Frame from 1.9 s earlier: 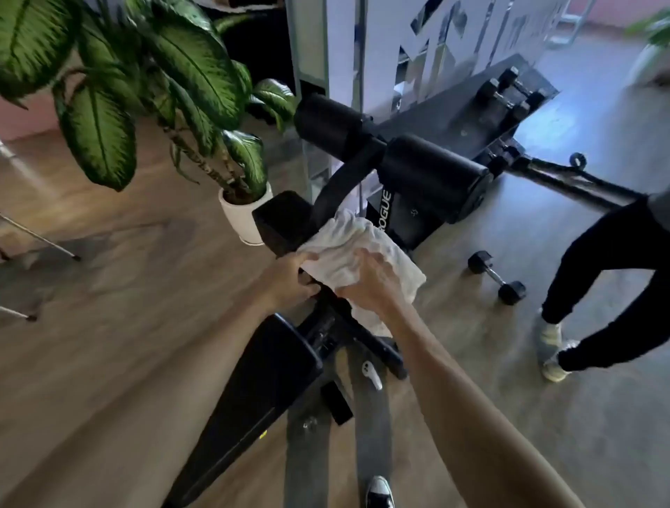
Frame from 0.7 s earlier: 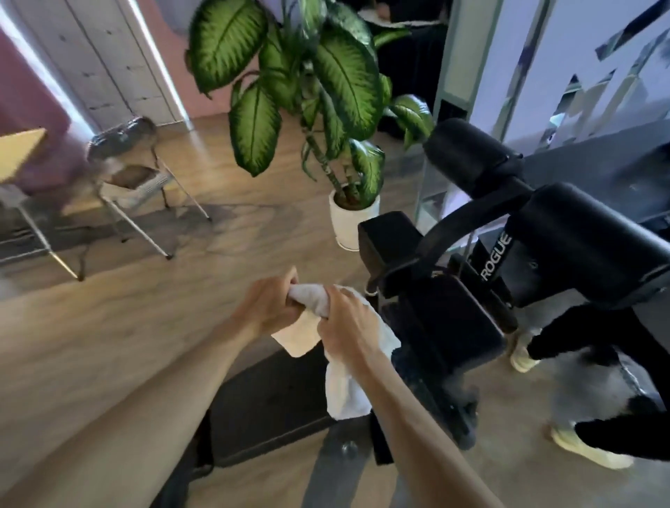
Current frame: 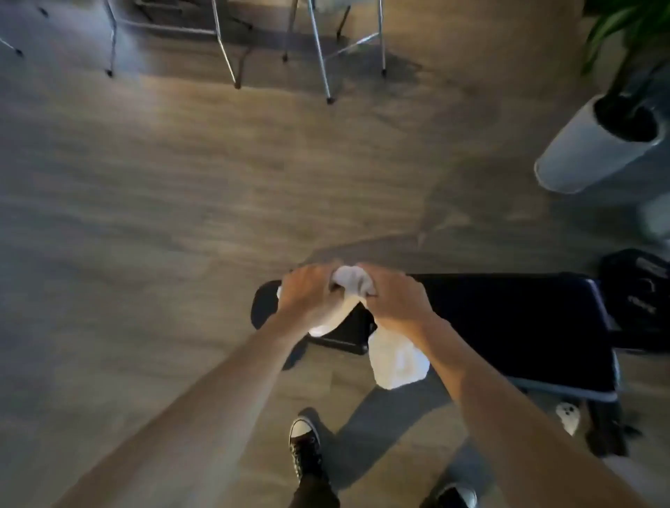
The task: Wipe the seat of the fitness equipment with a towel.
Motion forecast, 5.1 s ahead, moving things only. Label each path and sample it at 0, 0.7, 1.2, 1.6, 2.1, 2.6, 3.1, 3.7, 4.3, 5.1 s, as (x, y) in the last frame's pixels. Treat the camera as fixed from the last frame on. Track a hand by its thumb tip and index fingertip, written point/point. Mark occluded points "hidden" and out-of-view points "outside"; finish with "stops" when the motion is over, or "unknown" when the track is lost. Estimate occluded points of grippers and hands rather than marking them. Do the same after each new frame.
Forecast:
white towel: (368, 319) (301, 303) (300, 293) (335, 292) (339, 326) (379, 271) (395, 309) (409, 286) (413, 323) (444, 286)
left hand: (337, 288)/(345, 273) (283, 336)/(278, 304) (286, 330)/(282, 298) (319, 316)/(320, 288) (325, 360)/(325, 329) (378, 276)/(368, 254) (379, 350)/(379, 316) (396, 307)/(396, 277) (400, 366)/(399, 328) (444, 312)/(434, 282)
right hand: (368, 291)/(355, 265) (301, 334)/(285, 311) (297, 323)/(290, 304) (338, 318)/(328, 291) (341, 368)/(332, 331) (379, 277)/(371, 257) (397, 351)/(386, 321) (414, 303)/(403, 281) (416, 368)/(409, 337) (446, 306)/(444, 285)

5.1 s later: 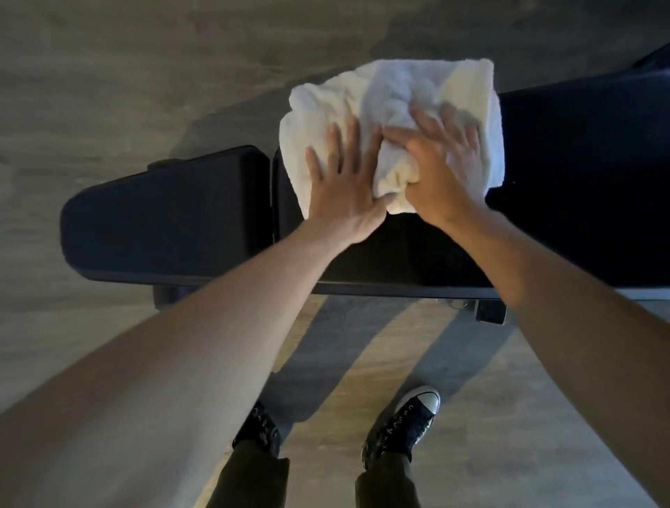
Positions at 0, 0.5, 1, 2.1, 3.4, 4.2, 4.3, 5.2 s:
white towel: (392, 134) (416, 253) (473, 119) (567, 107) (642, 101) (609, 242) (574, 247) (369, 160)
left hand: (395, 187)/(373, 129) (406, 318)/(402, 264) (460, 150)/(450, 96) (556, 172)/(542, 112) (635, 143)/(628, 69) (578, 311)/(595, 248) (551, 311)/(546, 250) (350, 237)/(342, 173)
right hand: (398, 174)/(390, 131) (452, 314)/(428, 269) (491, 132)/(471, 93) (561, 162)/(562, 110) outside (617, 326)/(623, 264) (579, 326)/(573, 264) (378, 221)/(353, 163)

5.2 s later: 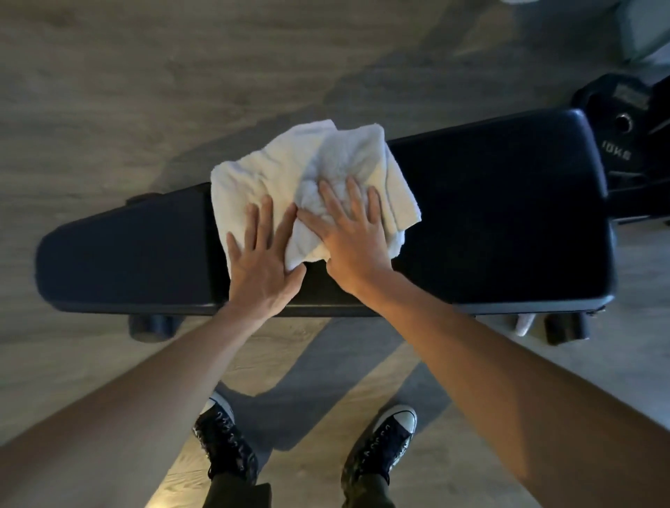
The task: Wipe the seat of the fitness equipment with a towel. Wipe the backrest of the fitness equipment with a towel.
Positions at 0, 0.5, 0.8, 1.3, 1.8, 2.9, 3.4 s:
white towel: (314, 194) (308, 270) (357, 303) outside hidden hidden hidden
left hand: (302, 262)/(290, 206) (288, 338)/(282, 277) (330, 359)/(335, 294) (649, 152)/(649, 93) unknown
right hand: (325, 248)/(298, 197) (326, 329)/(301, 284) (378, 356)/(356, 300) outside unknown

